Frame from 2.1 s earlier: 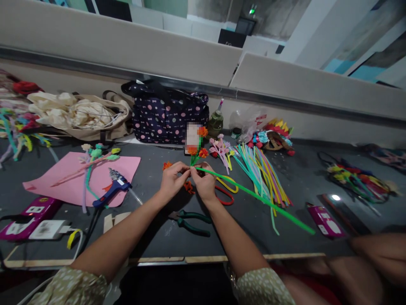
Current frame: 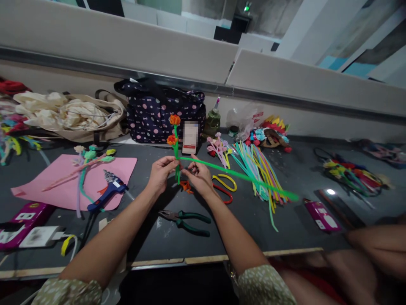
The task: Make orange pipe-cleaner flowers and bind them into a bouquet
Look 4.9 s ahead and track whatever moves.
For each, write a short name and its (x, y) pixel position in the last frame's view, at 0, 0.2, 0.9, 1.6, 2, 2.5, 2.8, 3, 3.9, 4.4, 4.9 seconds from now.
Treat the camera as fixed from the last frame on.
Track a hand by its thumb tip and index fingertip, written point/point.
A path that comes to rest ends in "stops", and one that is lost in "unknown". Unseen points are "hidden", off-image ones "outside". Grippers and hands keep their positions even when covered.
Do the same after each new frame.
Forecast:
orange pipe-cleaner flower bouquet with green stems: (176, 151) (176, 151) (188, 158) (187, 159) (189, 158) (189, 159) (188, 158) (188, 157) (193, 157) (190, 155) (189, 156)
left hand: (179, 163)/(177, 162) (179, 162)/(176, 161) (187, 169)/(186, 167) (188, 172)/(186, 171) (189, 172)/(187, 170) (189, 171)/(187, 169) (188, 170)/(187, 169) (187, 171)/(186, 170) (192, 173)/(188, 170) (188, 168)/(186, 170) (189, 169)/(187, 170)
right hand: (183, 171)/(188, 157) (183, 171)/(189, 156) (189, 167)/(188, 166) stops

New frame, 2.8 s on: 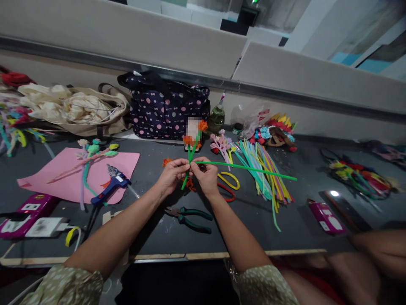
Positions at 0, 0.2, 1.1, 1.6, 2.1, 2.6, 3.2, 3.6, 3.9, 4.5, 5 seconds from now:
orange pipe-cleaner flower bouquet with green stems: (192, 154) (191, 154) (196, 153) (193, 151) (193, 152) (192, 153) (189, 152) (191, 153) (193, 153) (190, 149) (179, 146)
left hand: (191, 167)/(190, 166) (191, 168)/(189, 166) (195, 169)/(191, 167) (191, 165)/(189, 166) (192, 165)/(190, 167) (192, 166)/(191, 165) (191, 168)/(191, 166) (192, 166)/(189, 164) (193, 166)/(190, 166) (188, 163)/(185, 162) (181, 158)/(178, 155)
right hand: (192, 163)/(193, 164) (192, 163)/(193, 165) (194, 164)/(195, 166) (192, 164)/(192, 163) (194, 162)/(193, 163) (193, 162)/(193, 164) (192, 163)/(192, 163) (193, 164)/(193, 162) (199, 162)/(197, 162) (204, 160)/(202, 164) (194, 164)/(192, 162)

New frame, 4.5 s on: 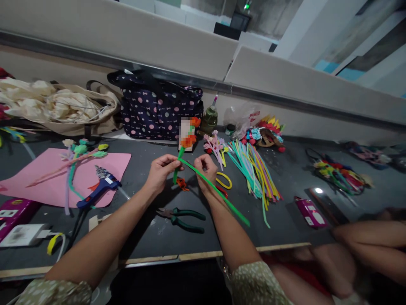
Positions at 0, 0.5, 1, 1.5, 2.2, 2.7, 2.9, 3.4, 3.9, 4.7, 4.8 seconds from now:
orange pipe-cleaner flower bouquet with green stems: (183, 149) (172, 146) (184, 153) stops
left hand: (180, 163)/(178, 162) (174, 158)/(171, 156) (184, 165)/(182, 163) (184, 167)/(183, 165) (186, 168)/(185, 167) (184, 164)/(181, 166) (182, 164)/(181, 168) (183, 164)/(180, 163) (181, 164)/(180, 167) (181, 163)/(179, 163) (181, 163)/(178, 162)
right hand: (196, 160)/(195, 164) (187, 164)/(185, 162) (184, 165)/(184, 164) (186, 164)/(186, 165) (187, 164)/(187, 166) (184, 168)/(185, 170) (184, 167)/(185, 170) (183, 167)/(184, 169) stops

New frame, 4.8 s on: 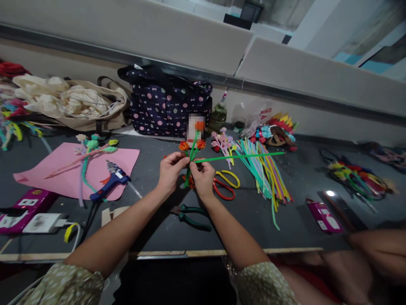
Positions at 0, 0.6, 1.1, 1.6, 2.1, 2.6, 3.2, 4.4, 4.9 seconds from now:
left hand: (190, 159)/(187, 159) (192, 161)/(190, 159) (195, 163)/(193, 162) stops

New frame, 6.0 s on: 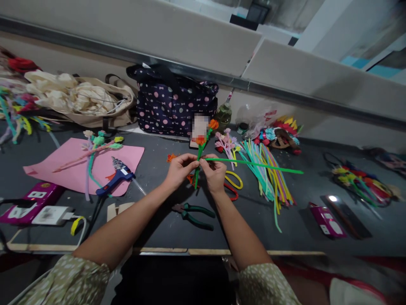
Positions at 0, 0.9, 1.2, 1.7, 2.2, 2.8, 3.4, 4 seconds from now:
orange pipe-cleaner flower bouquet with green stems: (200, 150) (203, 150) (239, 171) (250, 231) (225, 282) outside outside outside
left hand: (201, 164)/(199, 162) (205, 166)/(203, 163) (232, 188)/(228, 183) (198, 222)/(197, 209) (132, 239)/(136, 222) outside outside outside
right hand: (202, 160)/(202, 161) (204, 162)/(204, 162) (232, 181)/(231, 182) (243, 246)/(243, 237) outside/(222, 293) outside outside outside

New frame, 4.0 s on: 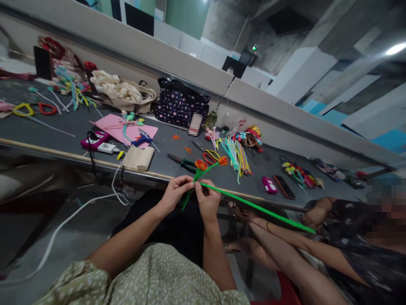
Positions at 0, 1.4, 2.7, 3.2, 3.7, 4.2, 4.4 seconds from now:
orange pipe-cleaner flower bouquet with green stems: (199, 173) (192, 175) (191, 173) (191, 174) (191, 175) stops
left hand: (195, 184)/(195, 186) (187, 188)/(187, 187) (189, 183)/(187, 182) (188, 184)/(188, 183) (189, 187)/(187, 186) (186, 184)/(186, 183) (185, 183)/(183, 181)
right hand: (198, 185)/(196, 185) (187, 183)/(187, 182) (190, 181)/(191, 180) (190, 181)/(191, 181) (190, 181)/(190, 183) (188, 182)/(188, 180) (187, 184)/(189, 183)

